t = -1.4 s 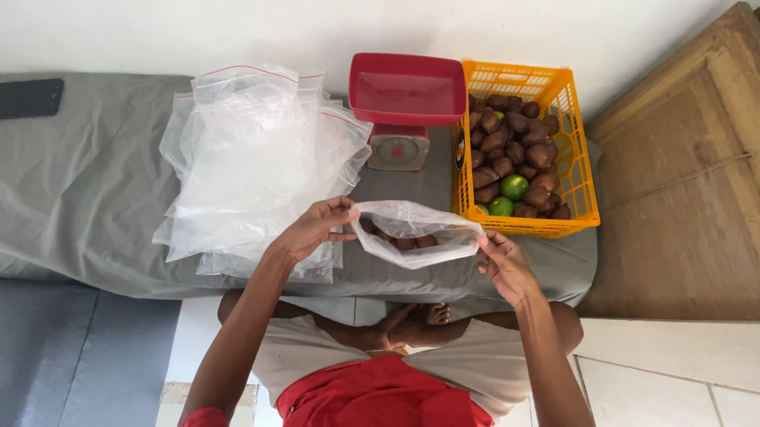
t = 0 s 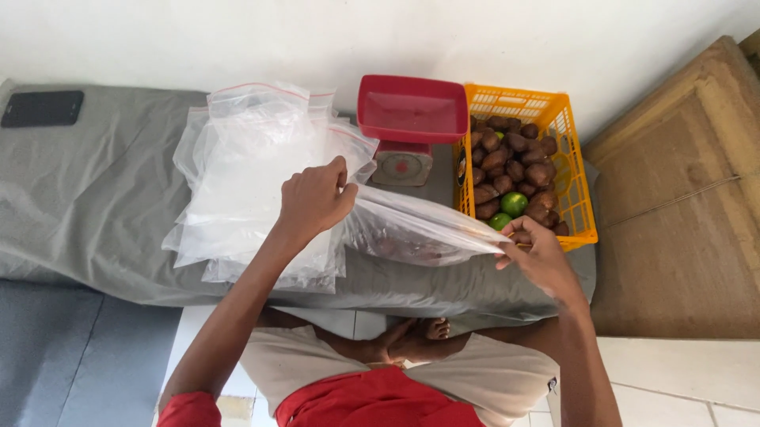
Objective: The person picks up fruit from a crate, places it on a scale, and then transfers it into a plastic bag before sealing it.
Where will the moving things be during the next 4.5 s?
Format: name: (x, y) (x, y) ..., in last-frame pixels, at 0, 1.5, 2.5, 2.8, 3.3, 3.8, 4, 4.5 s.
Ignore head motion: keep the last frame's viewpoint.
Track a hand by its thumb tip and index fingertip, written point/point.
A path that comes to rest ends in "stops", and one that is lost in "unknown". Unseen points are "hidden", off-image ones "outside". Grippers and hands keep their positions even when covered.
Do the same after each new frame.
clear zip bag with fruit: (416, 231) (421, 233) (433, 218) (433, 219) (431, 222) (433, 212) (432, 210) (435, 202)
left hand: (344, 190)/(341, 190) (362, 214)/(357, 209) (365, 174)/(370, 183) (361, 190)/(366, 191) (376, 198)/(366, 192) (363, 165)/(355, 166) (360, 154)/(356, 164) (362, 152)/(367, 166)
right hand: (499, 242)/(501, 236) (501, 244)/(513, 246) (514, 216)/(507, 216) (522, 221)/(510, 217) (506, 223)/(519, 222) (539, 219)/(543, 212) (536, 211)/(544, 211) (523, 201)/(505, 201)

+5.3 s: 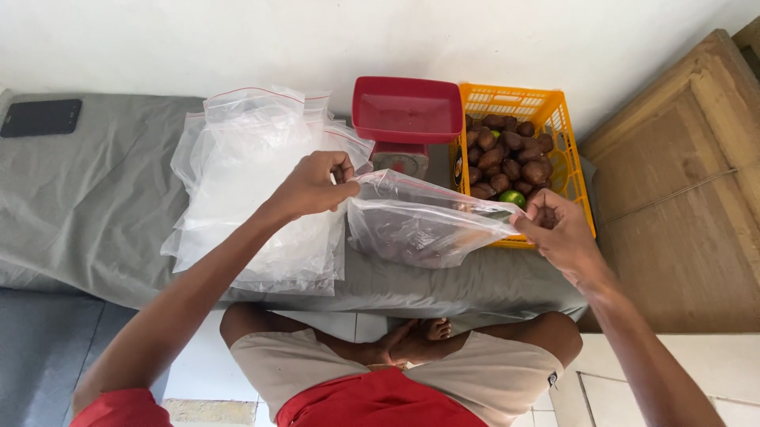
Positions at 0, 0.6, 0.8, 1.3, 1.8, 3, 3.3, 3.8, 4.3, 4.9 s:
clear zip bag with fruit: (424, 222) (421, 214) (421, 216) (419, 213) (415, 218) (393, 231) (394, 236) stops
left hand: (360, 192)/(348, 188) (335, 165)/(340, 160) (335, 173)/(341, 169) (334, 167)/(336, 172) (327, 171)/(332, 189) (356, 192)/(353, 184) (362, 196)/(359, 189) (371, 201)/(367, 191) (369, 199)/(370, 195) (366, 206)/(369, 198)
right hand: (514, 222)/(529, 222) (530, 215)/(545, 210) (525, 214)/(542, 226) (522, 212)/(520, 225) (535, 219)/(521, 213) (396, 200)/(396, 194) (385, 214)/(379, 206) (380, 208)/(370, 186) (383, 208)/(382, 203) (383, 207)/(380, 204)

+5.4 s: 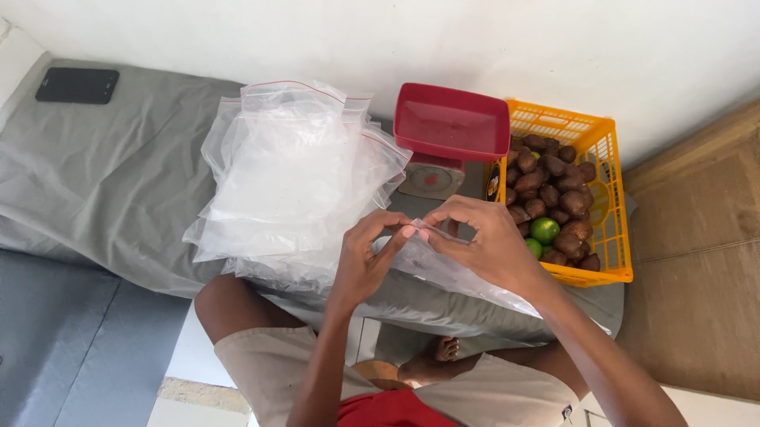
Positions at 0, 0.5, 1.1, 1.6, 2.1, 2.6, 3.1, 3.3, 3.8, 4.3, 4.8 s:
left hand: (412, 228)/(413, 224) (408, 233)/(411, 231) (406, 237)/(408, 236) (406, 239)/(409, 237) (415, 243)/(405, 251) (414, 239)/(413, 240) (414, 235)/(414, 235) (413, 232)/(417, 230) (415, 232)/(412, 236) (415, 231)/(417, 236) (415, 229)/(406, 239)
right hand: (424, 232)/(421, 230) (417, 237)/(422, 237) (420, 239)/(420, 238) (421, 240)/(422, 240) (426, 243)/(429, 242) (428, 239)/(435, 240) (427, 234)/(437, 232) (427, 232)/(434, 231) (426, 233)/(435, 233) (427, 230)/(434, 232) (435, 233)/(447, 232)

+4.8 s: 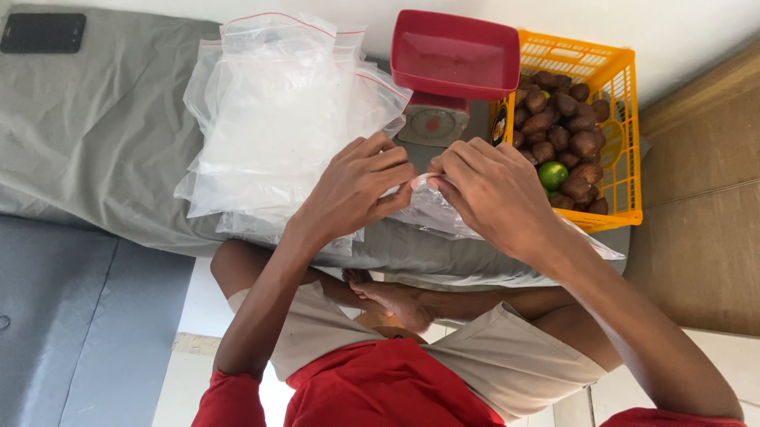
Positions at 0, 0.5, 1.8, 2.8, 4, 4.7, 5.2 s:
clear zip bag with fruit: (439, 212) (441, 211) (455, 208) (459, 210) (447, 201) (454, 198) (459, 201)
left hand: (414, 177)/(405, 189) (410, 182)/(402, 189) (404, 182)/(398, 183) (418, 172)/(433, 182) (417, 171)/(388, 167) (400, 162)/(379, 162) (397, 166)/(378, 162)
right hand: (435, 181)/(448, 180) (448, 185)/(456, 183) (480, 182)/(489, 183) (479, 187)/(491, 187) (545, 189)/(553, 186) (567, 193)/(574, 188) (580, 201)/(586, 195)

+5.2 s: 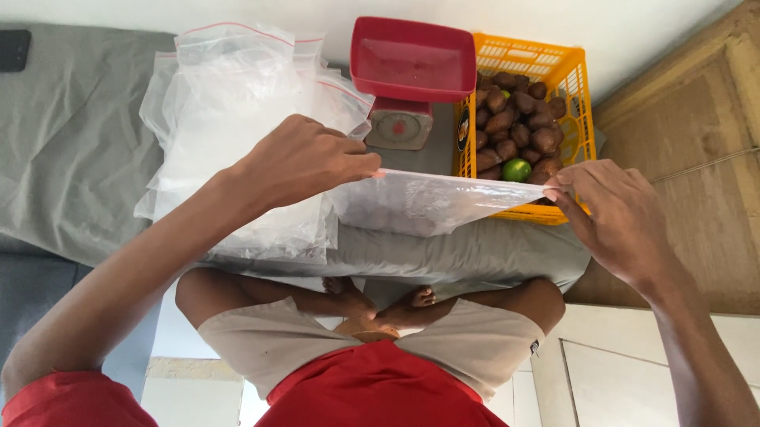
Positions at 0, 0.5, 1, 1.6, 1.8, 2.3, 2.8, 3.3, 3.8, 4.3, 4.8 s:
clear zip bag with fruit: (432, 200) (427, 204) (426, 202) (424, 190) (409, 206) (409, 215) (412, 221) stops
left hand: (367, 168)/(347, 165) (370, 171)/(343, 166) (372, 177)/(342, 164) (349, 162)/(357, 156) (377, 174)/(382, 169) (385, 176)/(387, 181) (381, 177)/(382, 191) (385, 186)/(373, 201) (385, 188)/(364, 210) (396, 197)/(366, 210) (392, 199)/(364, 214)
right hand: (550, 193)/(556, 187) (556, 195)/(565, 188) (557, 197)/(556, 195) (526, 178)/(534, 150) (422, 194)/(421, 153) (395, 184)/(392, 180) (395, 188)/(382, 189) (393, 194)/(389, 203) (399, 196)/(387, 200) (398, 197)/(399, 208) (405, 201)/(409, 209)

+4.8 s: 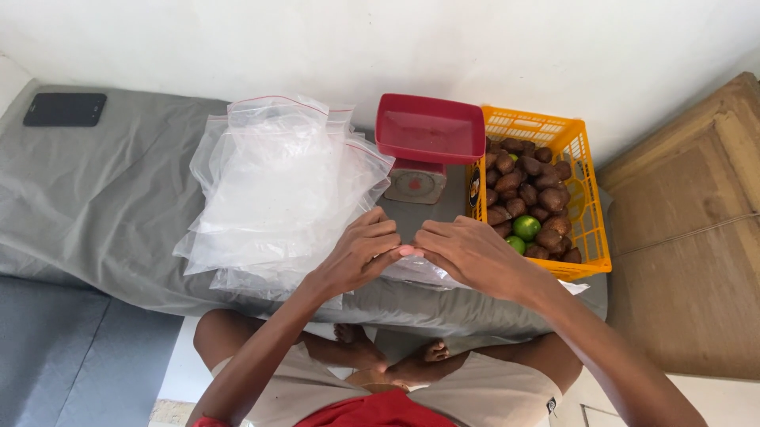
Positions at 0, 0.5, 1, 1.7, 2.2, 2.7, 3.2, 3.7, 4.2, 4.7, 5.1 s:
left hand: (410, 247)/(384, 260) (413, 248)/(397, 240) (395, 240)/(387, 241) (408, 243)/(394, 225) (379, 226)/(388, 234) (374, 229)/(378, 226) (409, 241)/(414, 243) (389, 232)/(402, 240) (378, 229)/(398, 238) (423, 234)/(428, 219) (413, 224)/(428, 231)
right hand: (421, 249)/(425, 257) (430, 243)/(433, 250) (433, 239)/(435, 245) (444, 232)/(446, 237) (437, 232)/(441, 238) (454, 233)/(466, 241) (443, 261)/(465, 255) (451, 250)/(464, 255) (465, 256)/(472, 254) (468, 242)/(478, 239) (482, 242)/(488, 246)

